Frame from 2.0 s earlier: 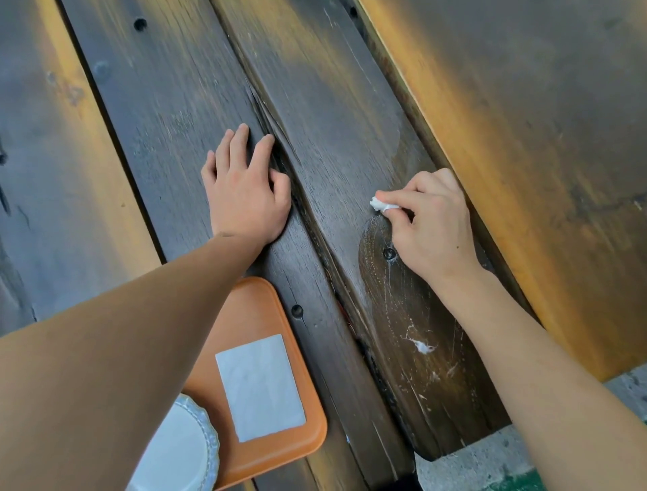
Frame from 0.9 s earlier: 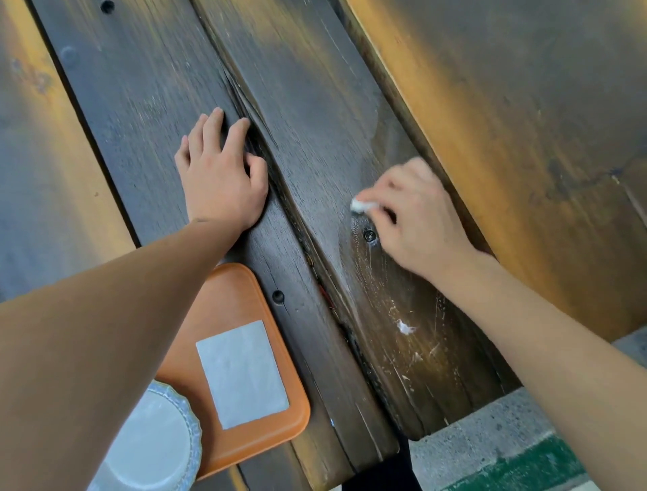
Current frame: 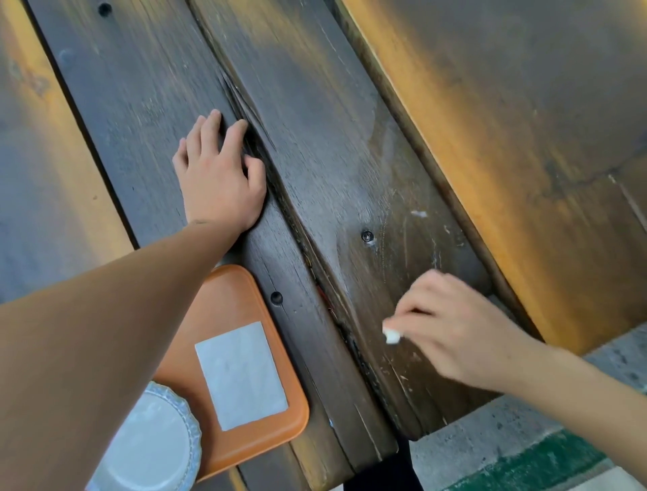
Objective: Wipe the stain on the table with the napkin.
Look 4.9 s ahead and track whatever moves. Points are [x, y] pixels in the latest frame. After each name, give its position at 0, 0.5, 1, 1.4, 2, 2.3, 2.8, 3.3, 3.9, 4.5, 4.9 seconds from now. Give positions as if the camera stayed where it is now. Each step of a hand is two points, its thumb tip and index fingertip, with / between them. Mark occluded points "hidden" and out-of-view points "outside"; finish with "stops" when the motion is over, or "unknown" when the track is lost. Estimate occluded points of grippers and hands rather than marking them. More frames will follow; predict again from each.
small crumpled white napkin: [392, 334] [380, 283] [416, 200] [422, 353] [428, 355] [473, 339] [476, 383] [454, 381] [422, 302] [399, 362] [365, 345]
left hand: [244, 159]/[237, 125] [243, 159]/[237, 126] [243, 155]/[236, 122] [247, 160]/[240, 128] [268, 180]/[245, 144] [269, 186]/[243, 151] [268, 188]/[246, 155] [268, 187]/[246, 152] [269, 188]/[246, 152] [269, 188]/[246, 153] [246, 188]/[239, 158]
right hand: [410, 325]/[392, 326] [398, 284]/[381, 282] [426, 199]/[414, 192] [437, 351]/[418, 341] [445, 353]/[429, 342] [476, 345]/[475, 328] [470, 390]/[474, 377] [454, 388]/[452, 376] [425, 307]/[419, 298] [416, 363]/[398, 357] [373, 349]/[361, 339]

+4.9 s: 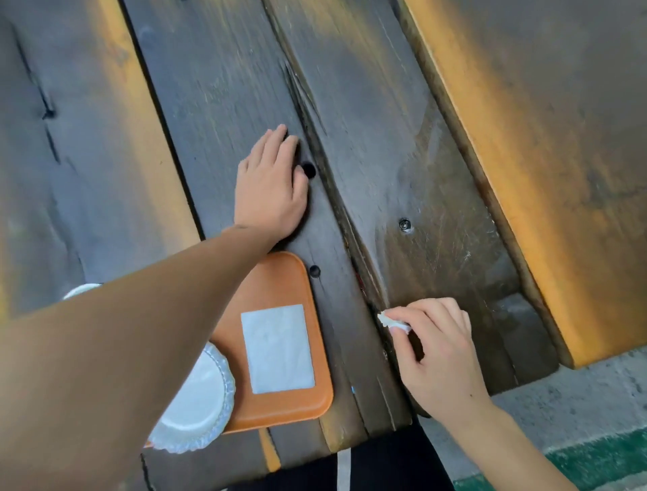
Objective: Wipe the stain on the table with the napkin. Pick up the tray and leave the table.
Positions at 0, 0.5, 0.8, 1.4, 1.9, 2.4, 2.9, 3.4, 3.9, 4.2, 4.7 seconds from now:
small crumpled white napkin: [392, 323] [269, 291] [271, 285] [266, 287] [266, 287] [266, 287] [272, 285] [285, 281] [243, 226] [190, 166] [75, 180]
orange tray with dishes: [220, 344] [220, 344] [220, 344] [220, 344] [220, 344] [220, 354] [226, 353] [240, 359] [177, 359] [110, 362] [37, 490]
left hand: [297, 168]/[293, 140] [218, 188]/[214, 161] [217, 191]/[217, 162] [122, 171]/[136, 150] [70, 405]/[59, 387] [116, 377]/[108, 371] [117, 385]/[132, 383] [118, 388]/[131, 370] outside/[9, 363] outside outside
right hand: [399, 327]/[389, 317] [275, 297]/[269, 289] [273, 291]/[273, 282] [296, 307]/[302, 289] [322, 340]/[310, 328] [312, 336]/[316, 327] [322, 330]/[320, 329] [343, 322]/[340, 318] [323, 300]/[330, 284] [279, 272]/[290, 259] [231, 336]/[265, 284]

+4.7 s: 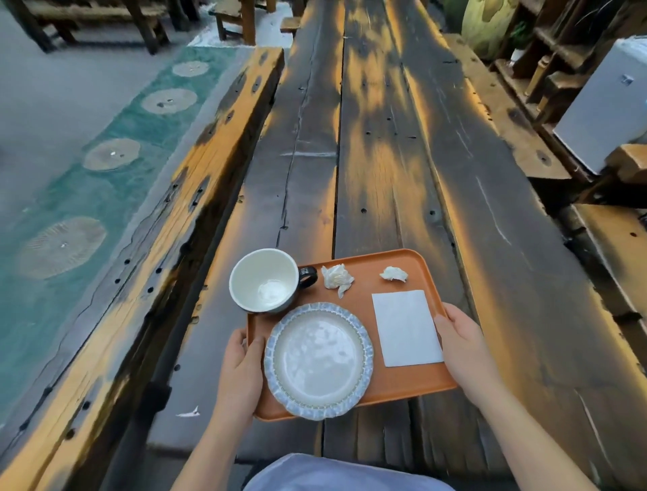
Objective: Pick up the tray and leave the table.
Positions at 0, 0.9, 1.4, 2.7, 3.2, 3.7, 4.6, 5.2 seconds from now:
small crumpled white napkin: [394, 274] [80, 477] outside outside outside outside outside outside
orange tray with dishes: [347, 333] outside outside outside outside outside outside outside
left hand: [265, 331]/[269, 334] outside unknown
right hand: [428, 306]/[425, 307] [183, 435]/[169, 456] outside outside outside outside outside outside

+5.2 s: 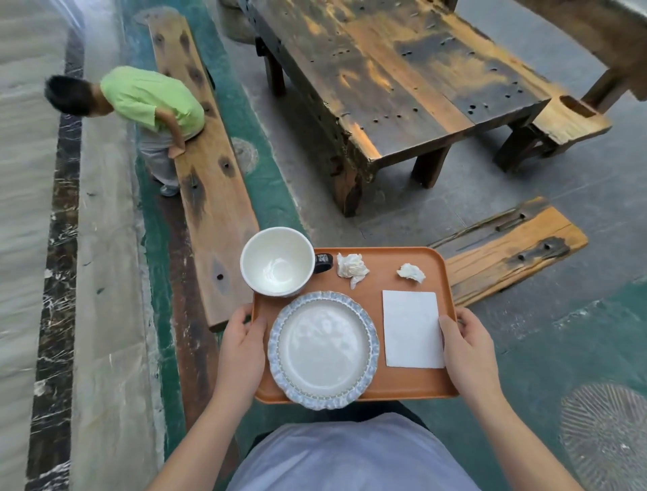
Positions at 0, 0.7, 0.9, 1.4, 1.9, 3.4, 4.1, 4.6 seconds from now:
small crumpled white napkin: [410, 272] [383, 111] [378, 94] [336, 42] [306, 10] outside [334, 23] [338, 34]
orange tray with dishes: [354, 324] [339, 136] [335, 112] [297, 52] [273, 21] outside [312, 15] [317, 27]
left hand: [264, 307]/[271, 301] [284, 124]/[291, 122] [288, 97]/[293, 98] [258, 38]/[263, 38] [238, 11]/[242, 10] outside [302, 2]/[304, 8] [306, 11]/[308, 15]
right hand: [443, 319]/[433, 322] [402, 139]/[393, 139] [393, 118]/[385, 118] [344, 55]/[340, 58] [314, 23]/[310, 26] outside [327, 26]/[324, 23] [330, 38]/[329, 43]

